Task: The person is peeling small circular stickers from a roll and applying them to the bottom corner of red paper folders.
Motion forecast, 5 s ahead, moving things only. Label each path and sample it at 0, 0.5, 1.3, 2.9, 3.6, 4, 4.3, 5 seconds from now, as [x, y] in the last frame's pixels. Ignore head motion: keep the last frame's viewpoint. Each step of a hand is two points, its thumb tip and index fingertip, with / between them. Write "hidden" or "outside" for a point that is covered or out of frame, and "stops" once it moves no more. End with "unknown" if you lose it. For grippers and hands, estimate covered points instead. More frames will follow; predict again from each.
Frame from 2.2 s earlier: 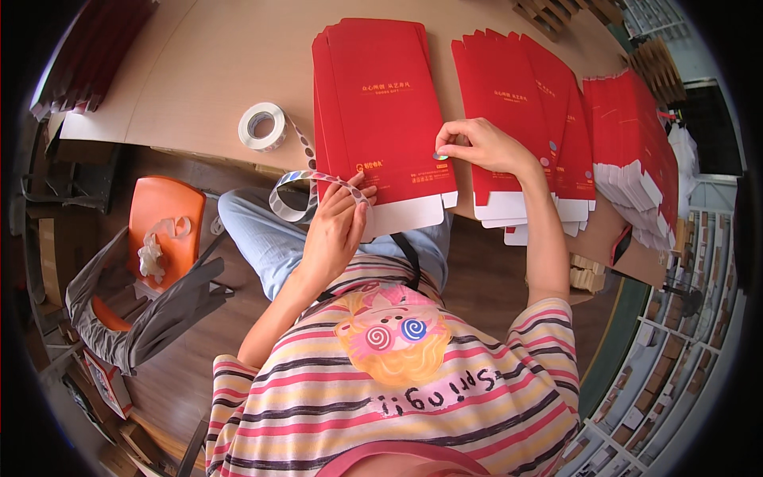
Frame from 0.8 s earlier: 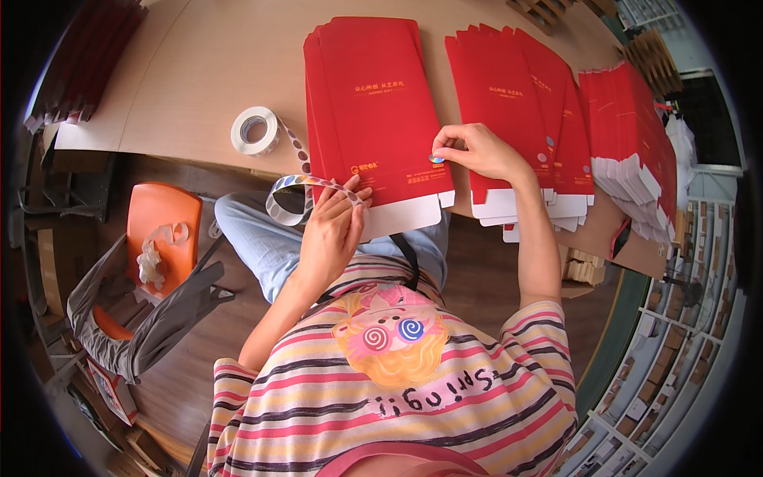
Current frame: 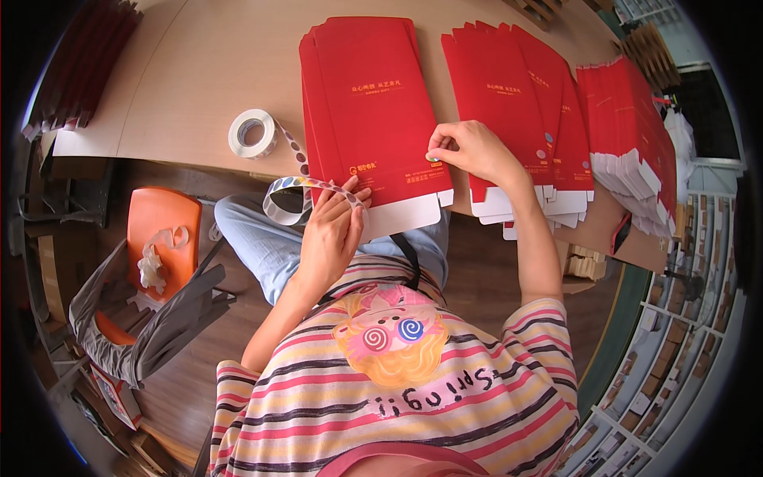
red paper folder: [379, 119] [379, 122] [537, 111] stops
red paper folder: hidden hidden [370, 114] [370, 114] [375, 114] [481, 108] [482, 101] [482, 101]
round holographic sticker: [433, 157] [431, 158] [567, 153] stops
round holographic sticker: hidden hidden [364, 180] [419, 158] [420, 154] [530, 136] stops
right hand: [431, 152]/[439, 151] [431, 157]/[447, 153] [378, 191]/[372, 180] [415, 160]/[426, 157] [426, 151]/[438, 147] [533, 126]/[537, 116] [376, 172]/[375, 157] [371, 177]/[370, 174]

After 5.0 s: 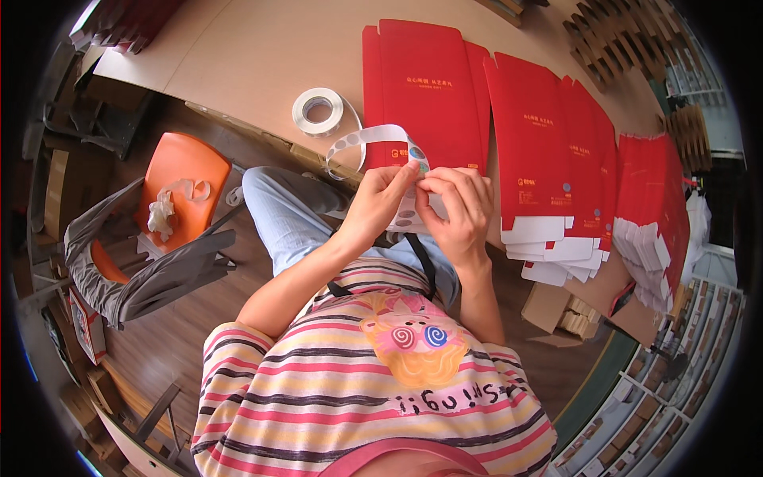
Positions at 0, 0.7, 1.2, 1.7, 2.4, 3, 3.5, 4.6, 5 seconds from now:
red paper folder: [427, 112] [427, 112] [427, 112] [427, 112] [557, 160] [576, 167] stops
round holographic sticker: [421, 175] [468, 161] [469, 160] [584, 211] stops
round holographic sticker: hidden hidden hidden hidden hidden [429, 167] [422, 172] [479, 163] [473, 175]
left hand: [415, 162]/[425, 191] [409, 184]/[412, 195] [408, 183]/[411, 194] [403, 181]/[410, 193] [407, 184]/[428, 187] [415, 170]/[431, 175] [411, 173]/[422, 183] [410, 154]/[399, 173] [410, 159]/[397, 173]
right hand: [426, 187]/[429, 184] [470, 153]/[475, 153] [469, 154]/[474, 155] [477, 151]/[486, 143] [555, 170]/[562, 159] [432, 185]/[434, 175] [430, 193]/[425, 183] [486, 157]/[486, 158] [474, 172]/[475, 175]

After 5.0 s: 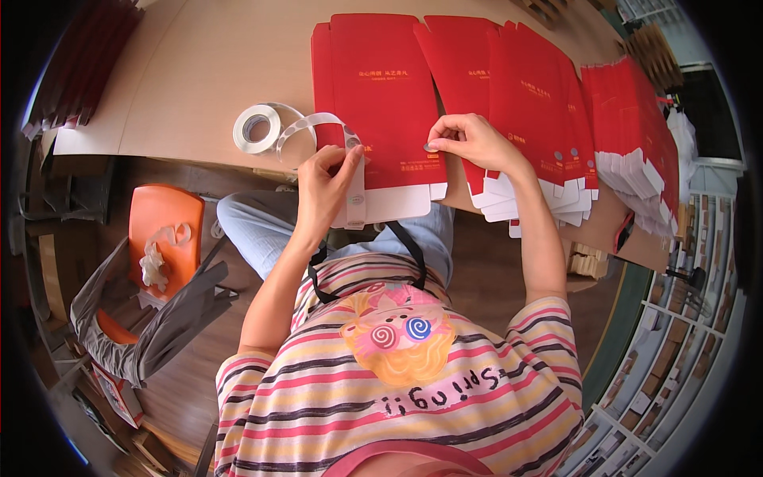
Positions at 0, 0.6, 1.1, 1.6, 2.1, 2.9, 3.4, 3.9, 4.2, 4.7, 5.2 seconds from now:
red paper folder: [384, 109] [384, 109] [384, 108] [403, 101] [507, 107] stops
round holographic sticker: [430, 148] [425, 147] [425, 147] [459, 141] [543, 151] stops
round holographic sticker: hidden hidden hidden hidden hidden [373, 165] [377, 162] [398, 168] [440, 144] [430, 149] [428, 148]
left hand: [359, 150]/[353, 166] [357, 151]/[347, 174] [360, 157]/[354, 166] [330, 146]/[343, 166] [360, 105]/[376, 126] [371, 104]/[364, 129] [377, 107]/[373, 126] [369, 104]/[377, 124] [358, 127]/[353, 145] stops
right hand: [431, 145]/[434, 147] [435, 142]/[446, 131] [429, 135]/[448, 131] [465, 122]/[466, 114] [384, 174]/[393, 138] [382, 170]/[380, 165] [385, 166]/[383, 156] [405, 169]/[410, 165] [440, 132]/[443, 135] [428, 142]/[433, 143] [425, 152]/[448, 144]

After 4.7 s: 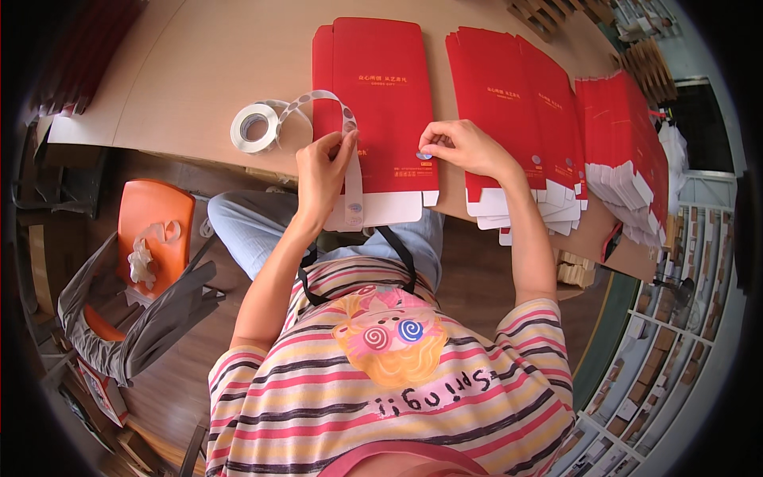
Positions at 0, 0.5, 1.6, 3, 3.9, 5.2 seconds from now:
red paper folder: [381, 113] [381, 111] [467, 109] [498, 115] stops
round holographic sticker: [424, 155] [422, 154] [519, 144] hidden hidden hidden
round holographic sticker: hidden hidden hidden [417, 174] [428, 145] [423, 142]
left hand: [354, 133]/[344, 154] [354, 133]/[346, 150] [326, 129]/[345, 137] [409, 163]/[407, 186] [346, 186]/[351, 177] [322, 179]/[337, 175]
right hand: [423, 148]/[427, 150] [418, 158]/[441, 151] [515, 140]/[522, 124] [425, 184]/[421, 175] [431, 140]/[431, 142] [418, 140]/[436, 140]

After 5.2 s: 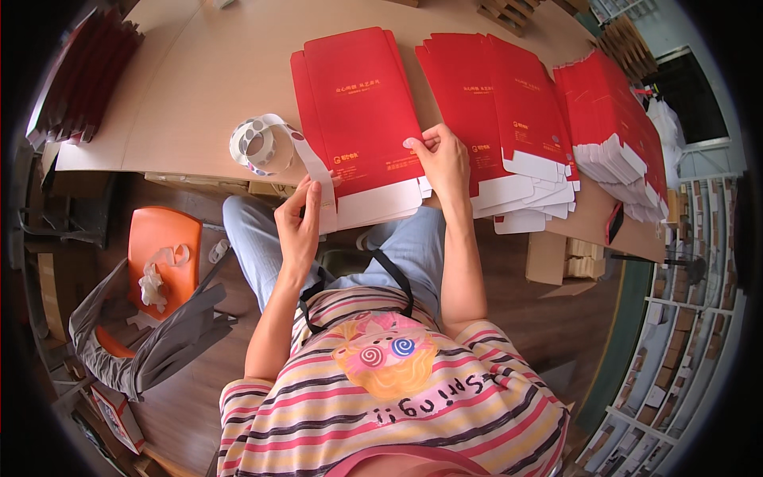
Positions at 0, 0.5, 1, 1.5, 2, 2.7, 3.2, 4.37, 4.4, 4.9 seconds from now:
red paper folder: [364, 119] [381, 120] [491, 116] [491, 116] [491, 116] [491, 116] [491, 116] [491, 116] [491, 116] hidden
red paper folder: hidden hidden [362, 125] [362, 125] [362, 125] [362, 125] [362, 125] [368, 125] [366, 123] [487, 110]
round holographic sticker: [410, 143] [437, 138] [526, 148] [526, 148] [526, 148] [526, 148] [526, 148] [526, 148] [526, 148] hidden
round holographic sticker: hidden hidden hidden [355, 188] [354, 191] [367, 190] [414, 150] [390, 146] [389, 144] [527, 144]
left hand: [317, 183]/[332, 180] [311, 182]/[336, 180] [337, 170]/[345, 192] [345, 169]/[344, 188] [344, 168]/[346, 185] [346, 167]/[352, 183] [334, 183]/[337, 190] [299, 185]/[311, 187] [294, 186]/[305, 187] [342, 268]/[359, 261]
right hand: [406, 143]/[424, 142] [442, 132]/[443, 129] [362, 198]/[363, 185] [365, 193]/[364, 181] [361, 196]/[363, 187] [369, 195]/[374, 191] [413, 146]/[416, 147] [392, 149]/[411, 148] [392, 146]/[410, 146] [465, 170]/[442, 165]

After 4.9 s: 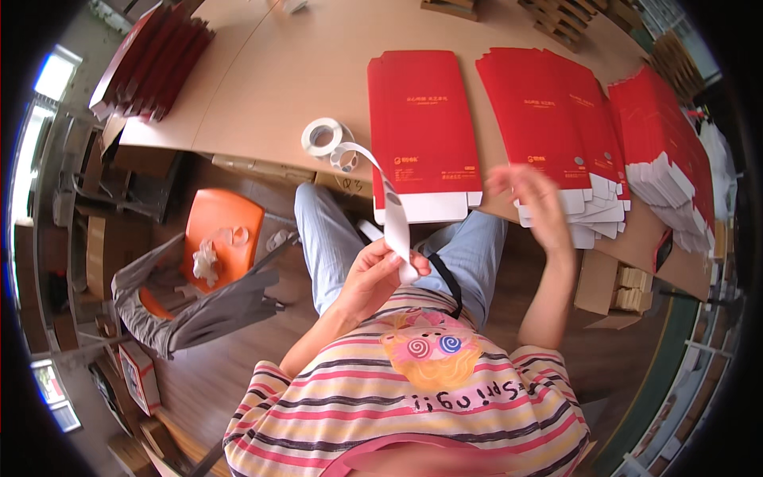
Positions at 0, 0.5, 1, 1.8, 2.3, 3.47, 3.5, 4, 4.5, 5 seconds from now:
red paper folder: [428, 129] [428, 129] [428, 129] [428, 129] [428, 129] [524, 134] [534, 135] [521, 114] stops
round holographic sticker: hidden hidden [374, 202] [459, 163] [465, 162] [576, 148] [582, 149] [554, 146] stops
left hand: [391, 257]/[408, 253] [357, 230]/[386, 212] [380, 211]/[400, 209] [379, 188]/[405, 198] [387, 196]/[400, 199] [371, 171]/[398, 180] [375, 170]/[403, 180] [402, 175]/[418, 182] [407, 173]/[416, 182] [409, 175]/[412, 200]
right hand: [513, 178]/[493, 174] [385, 267]/[394, 261] [396, 215]/[398, 205] [473, 165]/[473, 166] [469, 158]/[473, 161] [569, 141]/[568, 136] [582, 145]/[581, 140] [420, 199]/[419, 192] [419, 200]/[422, 188] [421, 205]/[415, 197]

